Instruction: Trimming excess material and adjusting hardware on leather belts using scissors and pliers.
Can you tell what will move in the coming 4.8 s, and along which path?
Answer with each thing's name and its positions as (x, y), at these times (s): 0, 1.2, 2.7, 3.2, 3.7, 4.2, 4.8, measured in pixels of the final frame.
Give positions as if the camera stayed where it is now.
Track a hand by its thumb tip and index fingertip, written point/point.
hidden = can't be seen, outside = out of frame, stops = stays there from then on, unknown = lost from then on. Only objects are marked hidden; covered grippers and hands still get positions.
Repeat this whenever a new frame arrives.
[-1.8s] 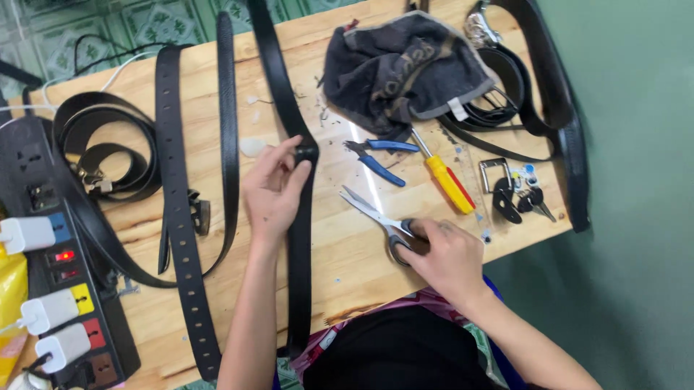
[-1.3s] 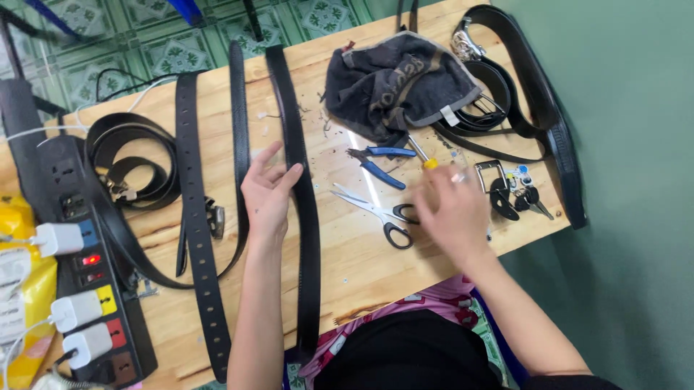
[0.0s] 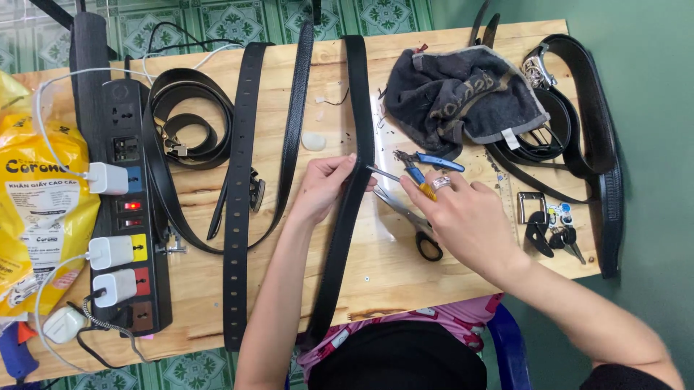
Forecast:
yellow and red screwdriver: (423, 190) (415, 182) (417, 190) (435, 184) (410, 181) (426, 199) (455, 218)
left hand: (358, 157)/(369, 163) (365, 159)/(375, 170) (357, 154)/(369, 165) (355, 153)/(368, 165) (357, 153)/(369, 163) (362, 153)/(372, 160) (351, 145)/(363, 154)
right hand: (430, 198)/(408, 186) (421, 196)/(404, 176) (405, 193)/(388, 174) (413, 185)/(399, 173) (409, 192)/(387, 174) (401, 181)/(382, 169) (441, 216)/(431, 178)

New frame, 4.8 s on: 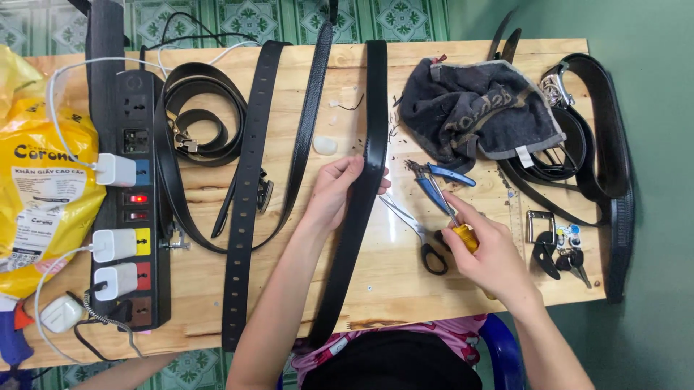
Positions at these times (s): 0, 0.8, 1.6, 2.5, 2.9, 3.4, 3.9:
plain black leather belt strap: (372, 175) (368, 171) (370, 171) (369, 174) (363, 186) (359, 185) (357, 184)
yellow and red screwdriver: (465, 236) (434, 217) (432, 218) (429, 228) (412, 222) (413, 241) (413, 237)
left hand: (365, 154)/(376, 164) (360, 158)/(372, 166) (371, 170)/(369, 159) (375, 177)/(368, 162) (372, 191)/(365, 178) (366, 189)/(360, 180) (365, 191)/(361, 182)
right hand: (450, 232)/(443, 193) (428, 202)/(400, 178) (421, 204)/(392, 178) (410, 212)/(391, 188) (400, 217)/(383, 194) (389, 226)/(381, 188) (389, 225)/(381, 187)

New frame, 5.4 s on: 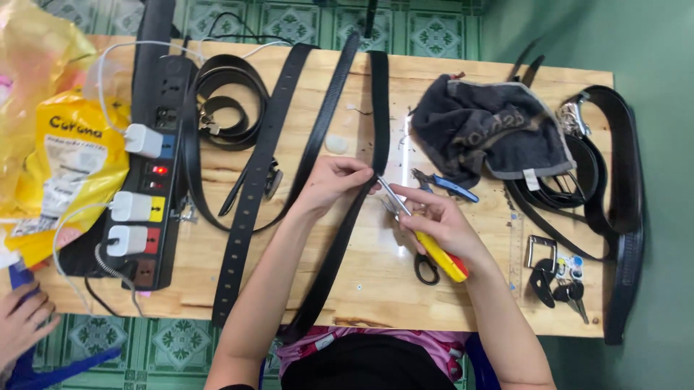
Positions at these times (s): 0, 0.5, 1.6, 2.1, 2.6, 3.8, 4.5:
plain black leather belt strap: (374, 180) (372, 188) (363, 191) (370, 180) (376, 183) (366, 179) (386, 186)
yellow and red screwdriver: (426, 236) (424, 211) (481, 248) (478, 264) stops
left hand: (374, 173)/(374, 171) (380, 187)/(375, 178) (375, 182)/(372, 163) (369, 183)/(375, 168) (379, 179)/(382, 164) (353, 164)/(369, 154) (378, 180)/(388, 165)
right hand: (405, 221)/(392, 188) (421, 218)/(394, 197) (473, 247)/(481, 226) unknown

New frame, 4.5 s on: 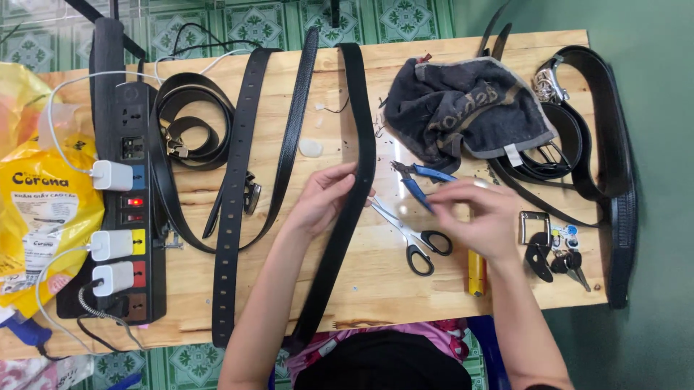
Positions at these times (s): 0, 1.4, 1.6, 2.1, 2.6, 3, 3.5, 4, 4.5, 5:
plain black leather belt strap: (362, 184) (389, 191) (389, 191) (390, 190) (386, 184) (382, 186) (382, 186) (344, 161) (351, 165) (377, 179)
left hand: (354, 180)/(362, 163) (386, 200)/(385, 182) (388, 199)/(388, 182) (386, 196)/(391, 181) (382, 198)/(379, 170) (390, 203)/(371, 167) (389, 198)/(378, 188) (347, 161)/(344, 154) (355, 169)/(352, 159) (372, 184)/(379, 176)
right hand: (427, 203)/(428, 199) (394, 194)/(392, 190) (394, 196)/(392, 190) (393, 191)/(404, 180) (401, 185)/(389, 183) (394, 191)/(386, 186) (392, 189)/(392, 189) (426, 196)/(436, 181) (434, 198)/(440, 184) (409, 191)/(418, 159)

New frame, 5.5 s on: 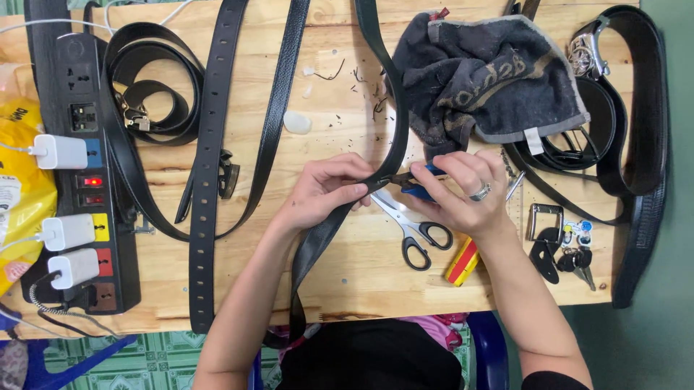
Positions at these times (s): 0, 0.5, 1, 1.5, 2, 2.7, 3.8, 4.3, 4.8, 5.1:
plain black leather belt strap: (378, 180) (377, 182) (377, 180) (373, 172) (360, 163) (374, 173) (365, 165) stops
blue-handled cutting pliers: (420, 180) (419, 183) (417, 188) (412, 186) (414, 193) (416, 183) (413, 187) (417, 181) (411, 183) (410, 183)
left hand: (366, 187)/(377, 179) (366, 183)/(376, 185) (364, 179)/(374, 187) (363, 172)/(373, 180) (350, 160)/(362, 170) (362, 173)/(370, 183) (354, 161)/(366, 169) (359, 167)/(371, 177) stops
right hand: (404, 186)/(413, 166) (402, 193)/(409, 169) (400, 193)/(407, 170) (393, 186)/(405, 166) (395, 193)/(410, 170) (399, 187)/(406, 163) (390, 187)/(406, 163) (394, 184)/(406, 160) stops

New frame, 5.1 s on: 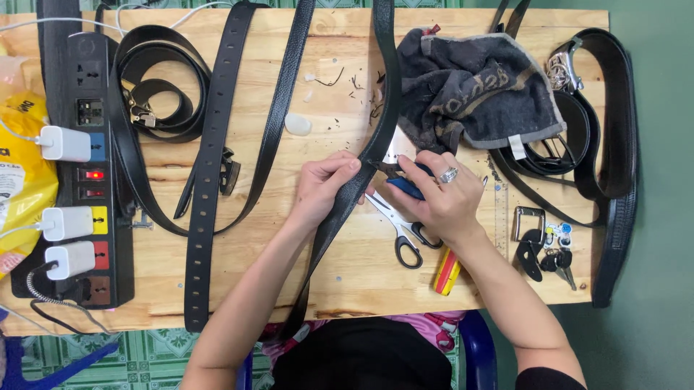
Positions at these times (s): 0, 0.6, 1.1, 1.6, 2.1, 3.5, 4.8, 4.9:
left hand: (359, 163)/(369, 170) (359, 163)/(369, 168) (356, 160)/(367, 164) (358, 162)/(370, 164) (359, 164)/(370, 172) (358, 165)/(359, 142) (356, 159)/(364, 146) (356, 158)/(366, 146)

